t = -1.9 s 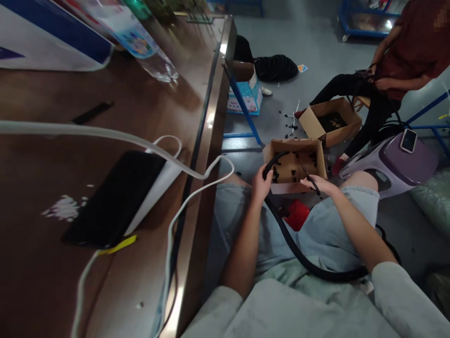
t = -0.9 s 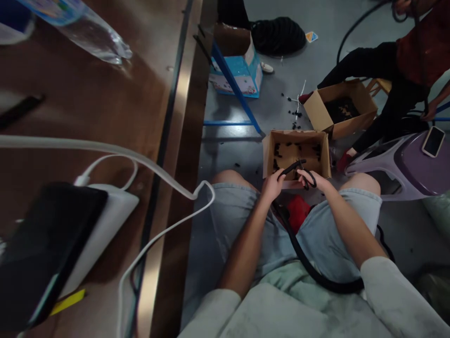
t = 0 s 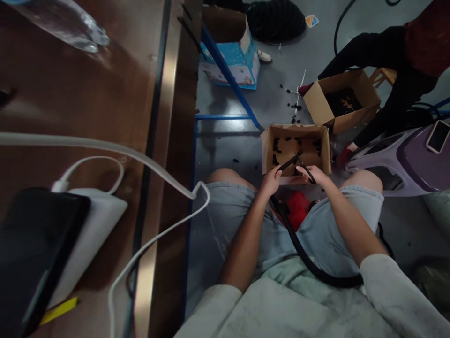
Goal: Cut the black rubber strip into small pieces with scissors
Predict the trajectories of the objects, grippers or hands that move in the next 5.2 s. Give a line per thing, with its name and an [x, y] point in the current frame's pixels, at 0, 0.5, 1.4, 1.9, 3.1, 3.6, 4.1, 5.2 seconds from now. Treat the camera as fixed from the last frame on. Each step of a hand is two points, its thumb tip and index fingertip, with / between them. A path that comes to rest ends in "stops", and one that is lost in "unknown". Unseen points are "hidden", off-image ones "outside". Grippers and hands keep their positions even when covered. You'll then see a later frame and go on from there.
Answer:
black-handled scissors: [304, 168] [306, 169] [306, 170] [306, 168] [302, 174] [303, 173] [303, 171] [302, 178]
left hand: [280, 171]/[282, 166] [281, 172]/[284, 167] [278, 172]/[280, 167] [275, 170]/[277, 166] [281, 175]/[282, 169] [281, 173]/[286, 168] [278, 174]/[277, 168] [280, 178]/[279, 177]
right hand: [295, 167]/[304, 177] [295, 164]/[303, 176] [298, 169]/[306, 171] [299, 170]/[306, 173] [291, 174]/[301, 183] [293, 173]/[301, 182] [293, 174]/[296, 178] [292, 178]/[303, 185]

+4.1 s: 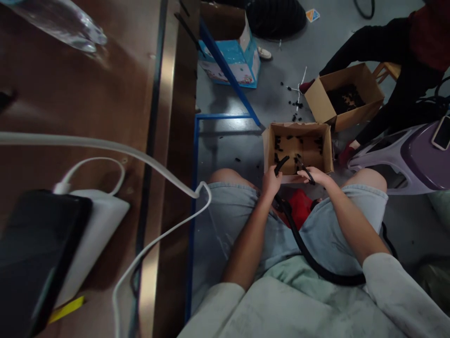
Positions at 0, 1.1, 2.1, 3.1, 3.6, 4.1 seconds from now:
black-handled scissors: [305, 170] [304, 176] [305, 170] [304, 177] [299, 178] [299, 183]
left hand: [280, 172]/[278, 167] [282, 177]/[281, 175] [286, 175]/[288, 170] [279, 177]/[280, 172] [284, 177]/[282, 177] [282, 178]/[280, 179]
right hand: [294, 172]/[298, 177] [294, 176]/[305, 184] [297, 170]/[303, 180] [300, 178]/[304, 186] [289, 177]/[295, 187] [295, 185]/[299, 192]

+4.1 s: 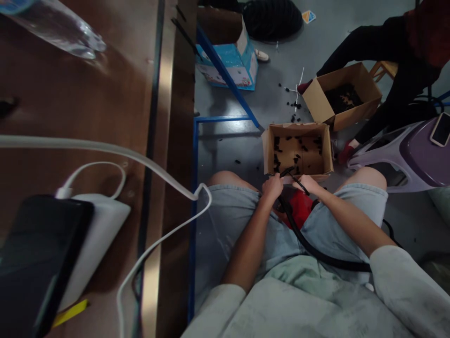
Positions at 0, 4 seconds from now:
long black rubber strip: [304, 243] [322, 192]
black-handled scissors: [299, 183] [358, 182]
left hand: [282, 178]/[280, 180] [276, 175]/[283, 166]
right hand: [295, 185]/[299, 192] [373, 169]/[360, 174]

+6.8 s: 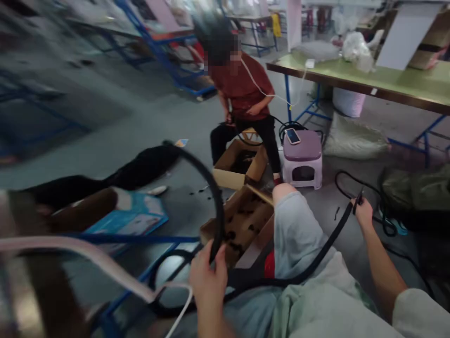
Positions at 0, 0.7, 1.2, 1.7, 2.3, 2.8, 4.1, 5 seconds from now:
long black rubber strip: [309, 270] [261, 255] [234, 314] [232, 289] [290, 280] [288, 289] [288, 288] [274, 284]
black-handled scissors: [359, 200] [257, 167] [244, 217] [233, 255] [250, 203] [254, 225] [254, 226] [248, 225]
left hand: [221, 248]/[218, 242] [225, 246]/[237, 221] [278, 251]/[270, 231] unknown
right hand: [354, 201]/[356, 201] [255, 164]/[251, 176] unknown

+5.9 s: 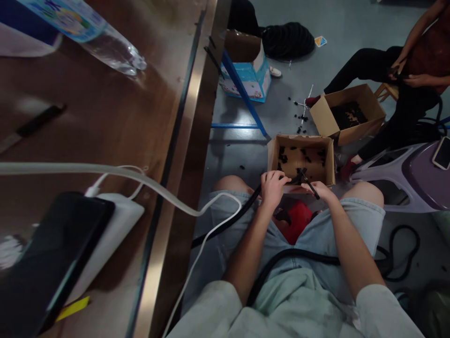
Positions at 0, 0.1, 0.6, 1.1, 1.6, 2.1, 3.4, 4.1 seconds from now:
long black rubber strip: [288, 253] [289, 253] [288, 253] [289, 254] [290, 254] [296, 253] [295, 256] [310, 257]
black-handled scissors: [310, 186] [310, 186] [310, 185] [310, 183] [310, 182] [308, 190] [313, 196] [308, 196]
left hand: [283, 181]/[291, 180] [284, 182]/[292, 181] [283, 181]/[291, 180] [276, 179]/[280, 172] [276, 180]/[278, 172] [284, 184]/[285, 180] [298, 190]/[293, 194] [288, 189]/[290, 184]

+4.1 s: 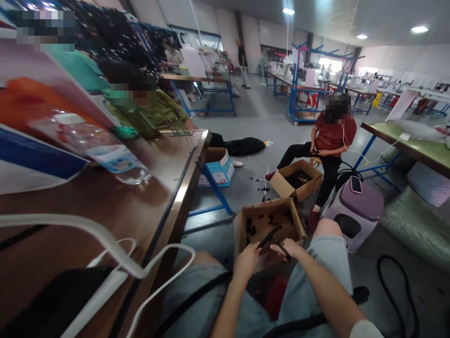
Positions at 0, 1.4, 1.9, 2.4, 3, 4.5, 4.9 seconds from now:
long black rubber strip: [299, 325] [285, 331] [278, 333] [279, 334] [280, 337] [277, 334] [278, 331]
black-handled scissors: [280, 247] [280, 246] [285, 238] [279, 248] [282, 244] stops
right hand: [269, 244]/[279, 253] [269, 244]/[278, 251] [275, 234]/[282, 246] [267, 251]/[279, 259] [272, 246]/[284, 253] [277, 249]/[282, 254] [274, 243]/[281, 249]

